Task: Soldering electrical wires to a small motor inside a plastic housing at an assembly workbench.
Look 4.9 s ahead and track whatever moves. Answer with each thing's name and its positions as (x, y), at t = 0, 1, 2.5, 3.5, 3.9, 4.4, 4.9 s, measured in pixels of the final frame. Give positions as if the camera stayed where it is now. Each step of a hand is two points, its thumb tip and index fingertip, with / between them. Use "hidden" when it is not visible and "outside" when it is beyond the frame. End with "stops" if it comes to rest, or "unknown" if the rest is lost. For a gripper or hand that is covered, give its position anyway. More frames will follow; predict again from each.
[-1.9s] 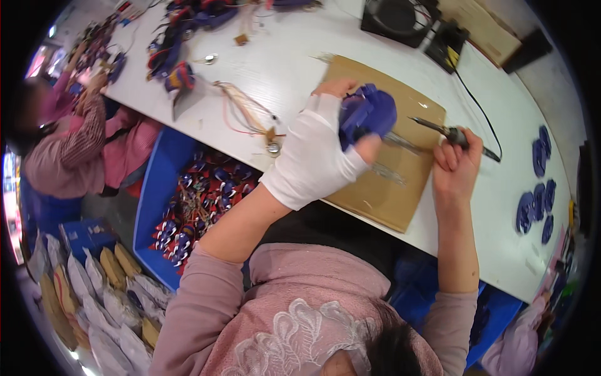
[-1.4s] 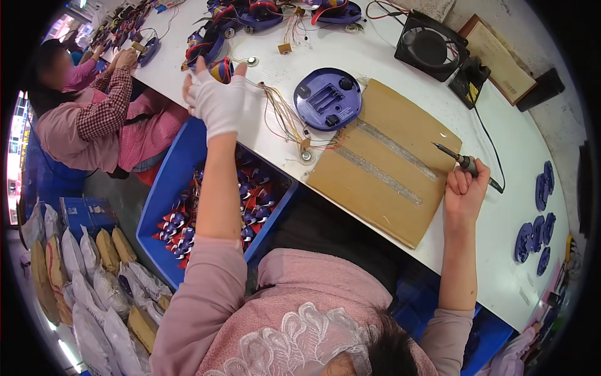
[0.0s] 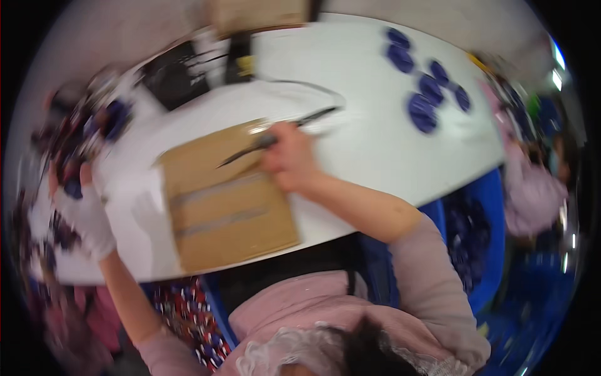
soldering iron: (269, 140) hidden (285, 121) (299, 104) (298, 110) (295, 117) (296, 116)
purple plastic housing: (71, 179) (74, 222) stops
red and purple toy figure with wires: (69, 164) hidden (66, 218) stops
purple plastic housing: (422, 113) (414, 139) (221, 217) (216, 214) stops
red and purple toy figure with wires: hidden hidden hidden (217, 343) (169, 359) hidden (94, 257)
purple plastic housing: (430, 89) (429, 112) (347, 137) stops
purple plastic housing: (401, 58) (398, 75) (373, 88) stops
left hand: (88, 164)/(59, 157) (421, 141)/(425, 108) (237, 244)/(194, 188) (221, 330)/(209, 326) (173, 355)/(172, 342) unknown
right hand: (274, 126)/(282, 141) (236, 173)/(233, 161) (290, 109)/(288, 118) (302, 95)/(310, 107) (302, 97)/(307, 110) (301, 103)/(296, 111) (298, 106)/(292, 113)

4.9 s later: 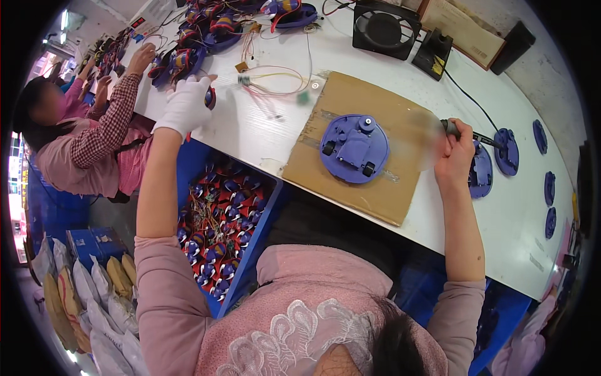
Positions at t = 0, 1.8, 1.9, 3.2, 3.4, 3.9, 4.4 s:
soldering iron: (453, 128) (401, 151) (401, 151) (403, 152) (404, 151) (418, 146) (430, 140)
left hand: (208, 105)/(217, 76) (328, 173)/(322, 173) (329, 173)/(322, 173) (330, 173)/(325, 173) (330, 173)/(325, 172) (327, 170)/(322, 168) (318, 81)/(308, 81)
right hand: (459, 121)/(452, 123) (417, 136)/(408, 141) (416, 137)/(407, 141) (418, 139)/(411, 144) (421, 139)/(412, 144) (435, 136)/(424, 138) (444, 132)/(435, 134)

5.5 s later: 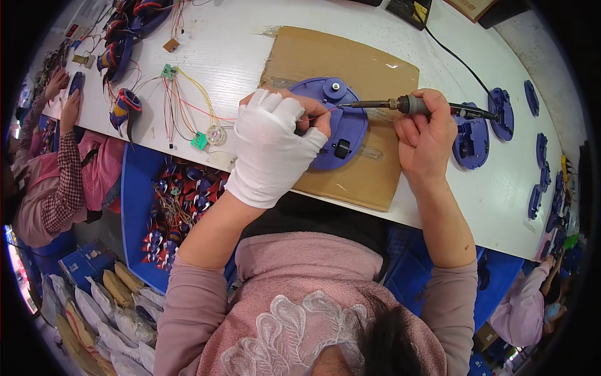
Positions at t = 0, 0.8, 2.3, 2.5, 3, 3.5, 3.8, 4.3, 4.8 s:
soldering iron: (412, 104) hidden (415, 105) (415, 105) (417, 104) (420, 102) (425, 96) (431, 98) (433, 97)
purple plastic housing: (328, 123) (328, 123) (328, 123) (328, 123) (328, 123) (328, 123) (328, 119) (224, 84) (237, 76)
red and purple toy figure with wires: (125, 108) (125, 108) (125, 108) (125, 108) (125, 108) (125, 108) (125, 108) (125, 108) (213, 64)
left hand: (320, 119)/(317, 120) (323, 115)/(320, 118) (323, 115)/(320, 118) (322, 115)/(319, 118) (322, 115)/(318, 118) (324, 119)/(319, 113) (341, 146)/(328, 76) (192, 92)/(167, 74) (237, 75)/(191, 46)

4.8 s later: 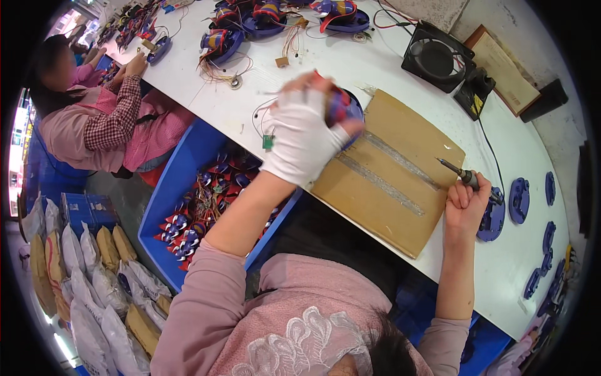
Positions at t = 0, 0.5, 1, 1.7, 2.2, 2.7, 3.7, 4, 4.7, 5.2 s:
soldering iron: (470, 178) (470, 177) (513, 151) (476, 172) (476, 168) (484, 172) (471, 174) (469, 174) (469, 175) (461, 177)
purple plastic housing: (338, 118) (239, 50) stops
red and purple toy figure with wires: (331, 102) (218, 46) (224, 45) stops
purple plastic housing: (491, 214) (491, 214) (456, 200) (398, 180) (393, 177) stops
red and purple toy figure with wires: hidden hidden hidden hidden hidden (205, 234) (147, 195) (246, 107) (223, 87) (223, 87)
left hand: (340, 117)/(316, 78) (261, 59)/(232, 34) (481, 218)/(492, 190) (379, 206)/(397, 142) (217, 164)/(217, 165) (223, 236)/(216, 234) (122, 166)/(166, 126) (277, 81)/(280, 87) (324, 59)/(318, 54) (382, 102)/(379, 100)
right hand: (480, 173)/(474, 174) (484, 175)/(477, 175) (521, 147)/(515, 152) (487, 169)/(481, 173) (485, 167)/(480, 177) (489, 168)/(485, 181) (480, 168)/(475, 173) (479, 169)/(473, 171) (479, 170)/(473, 173) (473, 173)/(466, 174)

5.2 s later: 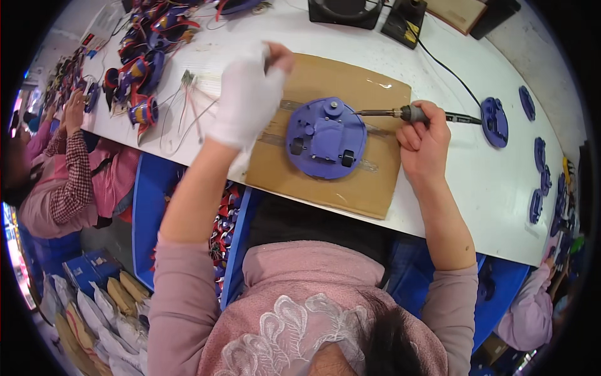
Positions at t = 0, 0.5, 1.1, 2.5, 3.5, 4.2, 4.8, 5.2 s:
soldering iron: (413, 114) (407, 116) (405, 116) (409, 115) (420, 112) (418, 116) (388, 135) (386, 137)
left hand: (289, 63)/(287, 62) (322, 129)/(319, 128) (327, 133)/(322, 132) (329, 131)/(325, 132) (159, 176)/(170, 172) (207, 157)/(203, 150) (296, 166)/(293, 163) (309, 169)/(300, 169)
right hand: (427, 105)/(419, 109) (421, 105)/(412, 110) (421, 105)/(411, 111) (425, 104)/(414, 107) (430, 102)/(421, 105) (430, 106)/(419, 109) (406, 116)/(396, 123) (404, 119)/(393, 124)

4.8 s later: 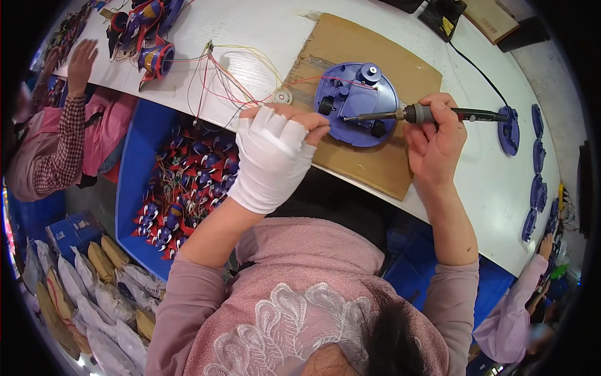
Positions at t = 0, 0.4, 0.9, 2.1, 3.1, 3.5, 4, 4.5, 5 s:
soldering iron: (419, 114) (417, 115) hidden (421, 114) (424, 112) (418, 114) (431, 111) (455, 103) (457, 106)
purple plastic housing: (356, 104) (356, 104) (356, 104) (356, 104) (356, 104) (356, 104) (356, 104) (358, 100) (272, 47)
left hand: (318, 129)/(318, 123) (331, 134)/(325, 131) (331, 132)/(325, 131) stops

